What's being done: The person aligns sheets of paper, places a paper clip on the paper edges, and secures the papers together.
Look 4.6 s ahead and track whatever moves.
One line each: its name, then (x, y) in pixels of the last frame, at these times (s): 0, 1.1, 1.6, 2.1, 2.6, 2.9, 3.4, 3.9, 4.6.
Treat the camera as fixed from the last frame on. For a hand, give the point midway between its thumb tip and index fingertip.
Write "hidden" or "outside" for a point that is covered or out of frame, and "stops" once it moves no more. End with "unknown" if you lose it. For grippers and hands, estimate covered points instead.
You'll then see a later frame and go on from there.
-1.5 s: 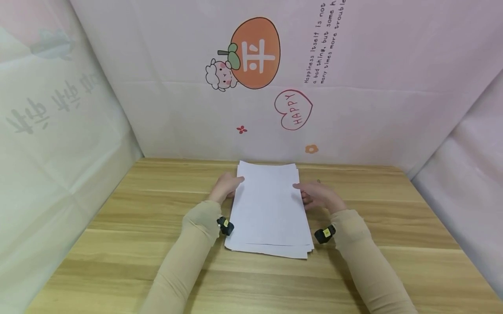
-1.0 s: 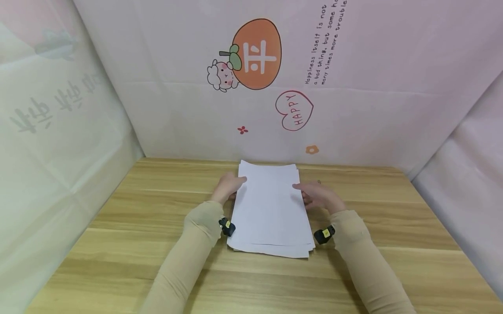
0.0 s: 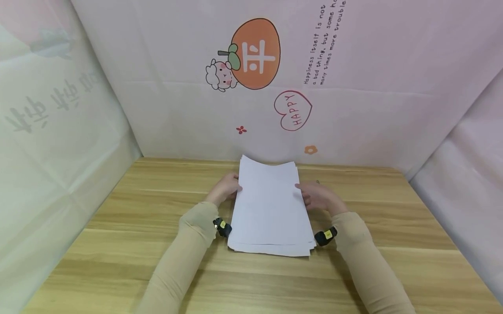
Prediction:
stack of white paper: (270, 207) (269, 205) (269, 201) (269, 196) (270, 194) (270, 192) (270, 188) (272, 185) (272, 181)
left hand: (247, 185) (247, 183) (245, 182) (245, 180) (244, 177) (244, 176) (244, 173) (245, 170) (244, 167)
right hand: (301, 188) (302, 193) (304, 191) (306, 190) (307, 189) (307, 188) (307, 184) (309, 179) (310, 175)

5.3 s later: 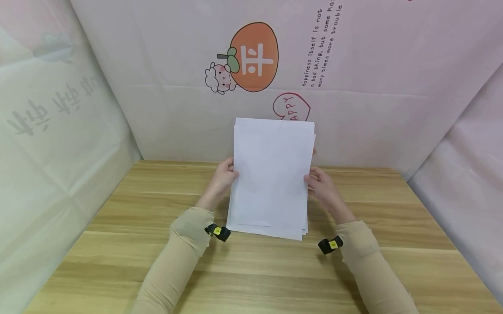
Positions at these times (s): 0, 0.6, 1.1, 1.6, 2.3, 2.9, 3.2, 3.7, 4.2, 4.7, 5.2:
stack of white paper: (271, 179) (272, 175) (270, 172) (271, 170) (272, 167) (272, 162) (271, 161) (271, 166) (271, 169) (270, 170) (273, 162)
left hand: (243, 165) (243, 164) (243, 161) (243, 160) (243, 157) (244, 156) (243, 156) (241, 154) (242, 157) (246, 165) (248, 163)
right hand: (309, 173) (308, 170) (308, 166) (309, 164) (313, 165) (315, 165) (315, 165) (313, 166) (310, 160) (306, 165) (312, 157)

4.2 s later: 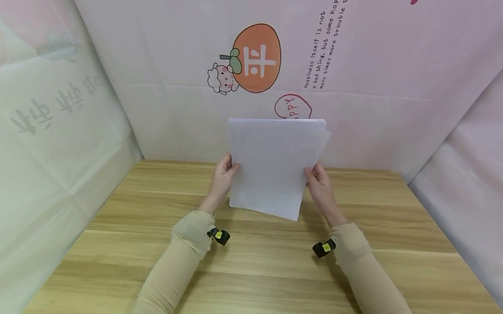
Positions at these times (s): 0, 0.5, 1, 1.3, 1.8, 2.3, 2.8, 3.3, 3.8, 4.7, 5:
stack of white paper: (272, 170) (271, 170) (274, 163) (274, 159) (271, 161) (269, 160) (271, 162) (269, 160) (270, 158) stops
left hand: (243, 157) (248, 166) (249, 164) (250, 163) (248, 164) (246, 164) (246, 163) (245, 163) (245, 167) (247, 167) (248, 168)
right hand: (311, 162) (307, 166) (313, 159) (313, 158) (309, 160) (308, 164) (307, 157) (302, 164) (299, 169) (305, 168) (305, 168)

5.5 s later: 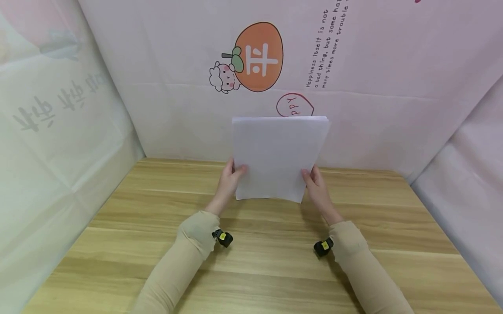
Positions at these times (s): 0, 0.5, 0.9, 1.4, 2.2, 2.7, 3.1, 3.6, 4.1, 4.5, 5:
left hand: (247, 160) (248, 153) (245, 148) (243, 149) (241, 150) (246, 141) (240, 135) (247, 139) (247, 132) (245, 137) (246, 147)
right hand: (309, 164) (313, 153) (315, 147) (314, 148) (317, 147) (321, 138) (324, 131) (323, 130) (323, 130) (320, 133) (317, 143)

